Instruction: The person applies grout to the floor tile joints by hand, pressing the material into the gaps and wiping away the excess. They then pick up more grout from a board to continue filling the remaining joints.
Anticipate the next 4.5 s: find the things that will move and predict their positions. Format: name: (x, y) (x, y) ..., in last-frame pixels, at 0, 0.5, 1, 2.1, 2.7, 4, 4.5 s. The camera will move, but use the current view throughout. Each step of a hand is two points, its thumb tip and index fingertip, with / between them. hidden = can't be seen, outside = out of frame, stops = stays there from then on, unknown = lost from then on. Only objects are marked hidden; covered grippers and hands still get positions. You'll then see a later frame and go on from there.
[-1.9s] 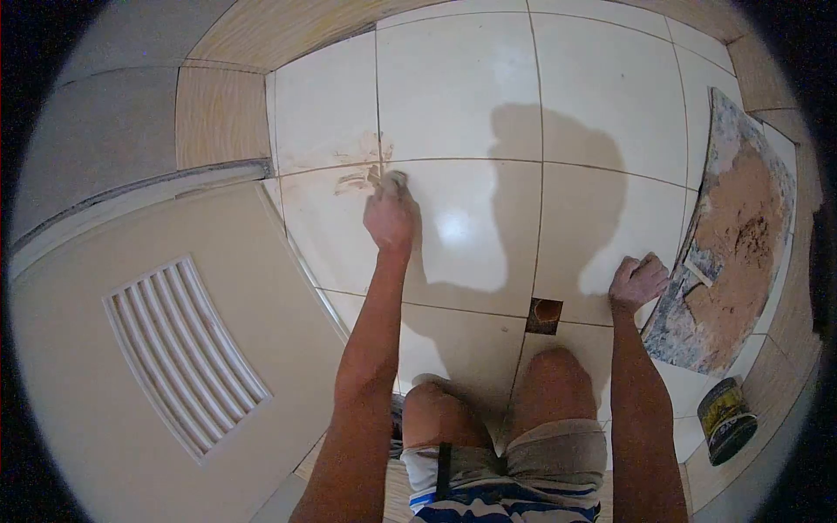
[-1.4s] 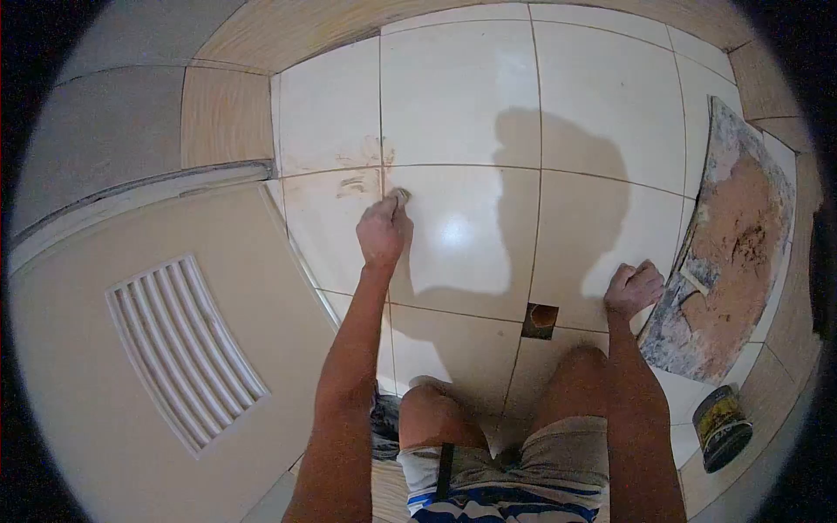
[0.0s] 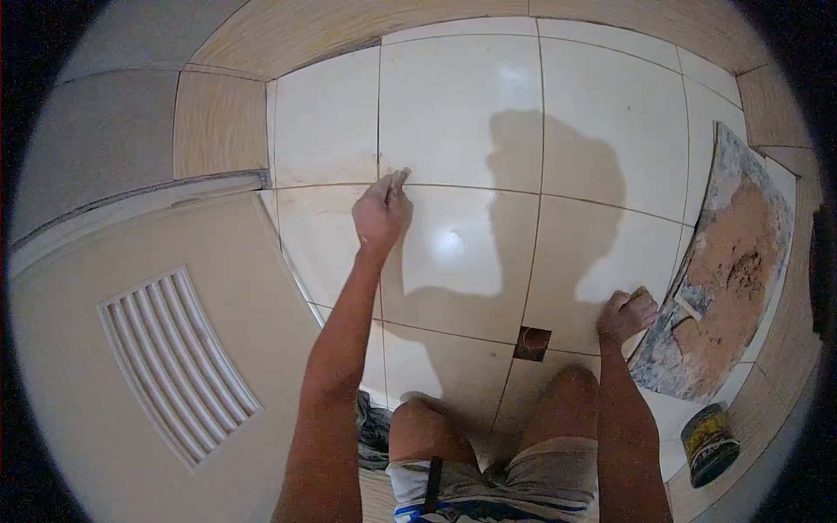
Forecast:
small flat grout spreader: (399, 178) (373, 190) (383, 158) (734, 305) (400, 197) (392, 184) (388, 180)
left hand: (391, 186)/(393, 171) (365, 195)/(372, 183) (380, 165)/(381, 156) (734, 316)/(736, 314) (397, 208)/(398, 202) (396, 194)/(392, 181) (387, 185)/(385, 176)

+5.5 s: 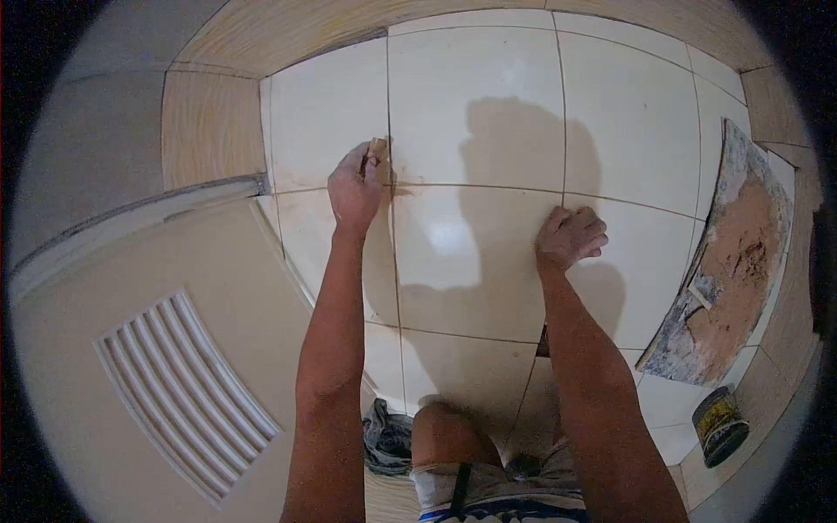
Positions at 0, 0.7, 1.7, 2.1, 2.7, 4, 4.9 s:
small flat grout spreader: (378, 150) (366, 153) (392, 92) (399, 101) (398, 101) (393, 128) (398, 129)
left hand: (371, 158)/(369, 146) (352, 145)/(355, 134) (384, 105)/(387, 84) (393, 116)/(396, 100) (402, 108)/(393, 103) (383, 135)/(390, 117) (383, 142)/(394, 119)

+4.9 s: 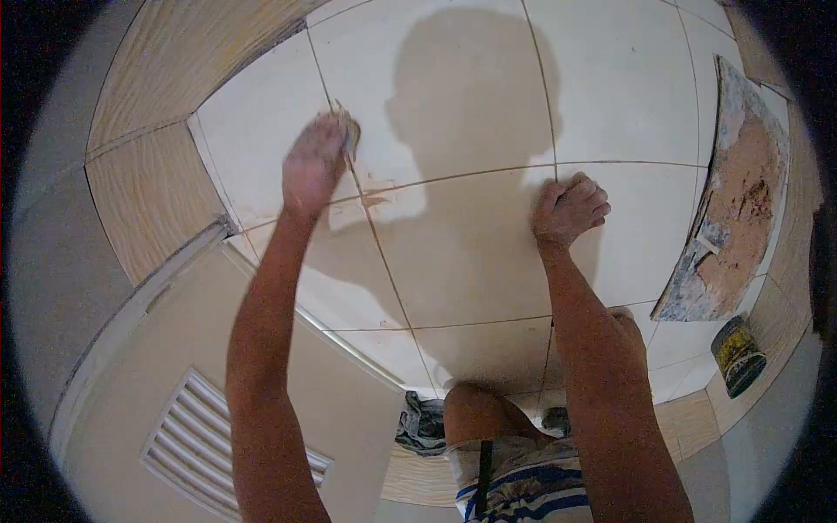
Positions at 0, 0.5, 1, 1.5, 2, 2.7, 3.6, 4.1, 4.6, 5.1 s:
small flat grout spreader: (349, 133) (349, 119) (338, 109) (337, 113) (333, 99) (332, 134) (351, 149) (347, 151) (359, 174) (365, 184)
left hand: (337, 153)/(342, 125) (341, 129)/(343, 103) (333, 130)/(333, 100) (333, 127)/(332, 103) (326, 114)/(331, 93) (329, 155)/(332, 132) (347, 174)/(351, 150) (337, 175)/(339, 150) (356, 198)/(358, 171) (353, 202)/(355, 180)

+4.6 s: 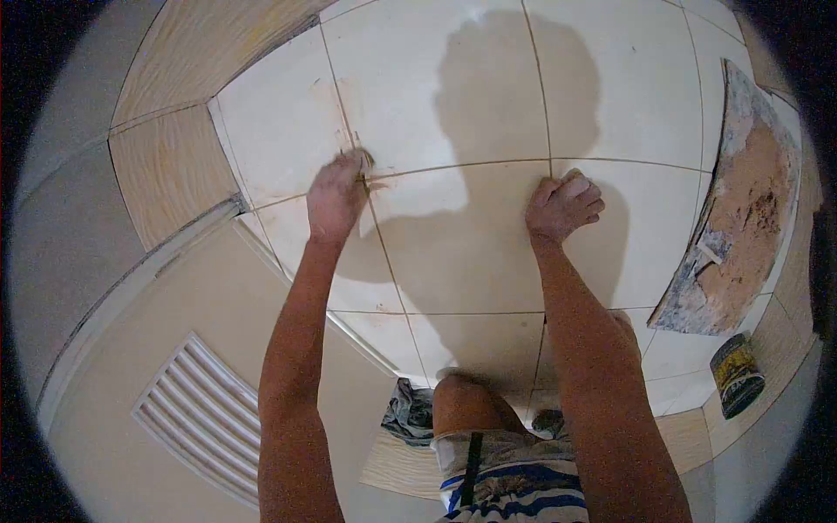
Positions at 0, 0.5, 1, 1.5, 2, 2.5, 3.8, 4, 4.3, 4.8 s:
small flat grout spreader: (361, 160) (366, 169) (365, 177) (344, 171) (340, 171) (370, 174) (339, 175) (376, 168) (310, 84) (304, 58)
left hand: (357, 182)/(360, 157) (354, 185)/(357, 165) (373, 193)/(366, 175) (343, 184)/(333, 173) (349, 186)/(345, 181) (363, 185)/(367, 171) (349, 181)/(346, 166) (377, 179)/(375, 164) (309, 84)/(306, 81) (308, 62)/(307, 61)

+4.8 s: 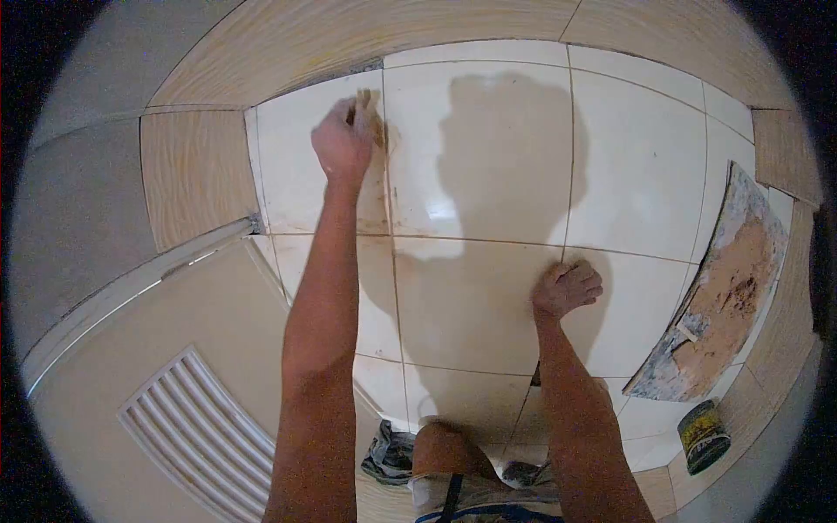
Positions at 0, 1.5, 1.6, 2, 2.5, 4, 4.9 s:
small flat grout spreader: (366, 103) (366, 159) (362, 132) (389, 159) (578, 197) (726, 304) (331, 295)
left hand: (370, 109)/(368, 107) (350, 174)/(364, 158) (353, 154)/(366, 138) (380, 171)/(393, 154) (569, 208)/(577, 188) (723, 308)/(726, 283) (340, 296)/(332, 299)
right hand: (558, 264)/(578, 264) (562, 263)/(577, 265) (562, 264)/(577, 265) (561, 263)/(581, 261) (554, 264)/(573, 261) (622, 319)/(634, 310) (562, 217)/(581, 216)

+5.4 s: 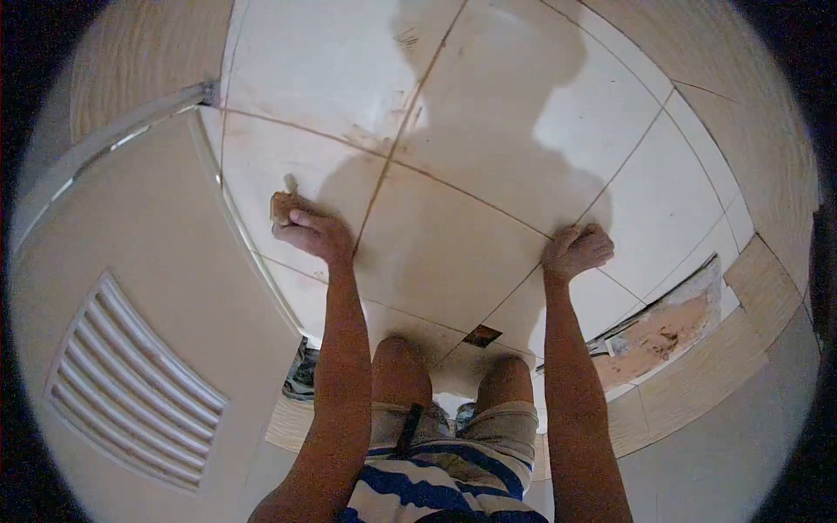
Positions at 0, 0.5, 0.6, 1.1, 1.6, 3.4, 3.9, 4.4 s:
small flat grout spreader: (282, 207) (280, 208) (280, 207) (283, 206) (283, 204) hidden (285, 177) (287, 188)
left hand: (295, 208)/(287, 207) (296, 209)/(285, 210) (296, 209)/(283, 213) (297, 209)/(284, 211) (296, 209)/(292, 211) (305, 212)/(297, 208) (295, 188)/(295, 188) (302, 197)/(298, 201)
right hand: (574, 222)/(585, 229) (574, 226)/(584, 229) (574, 225)/(586, 228) (571, 227)/(585, 230) (570, 223)/(590, 223) (472, 375)/(468, 378) (348, 337)/(350, 336) (454, 340)/(442, 332)

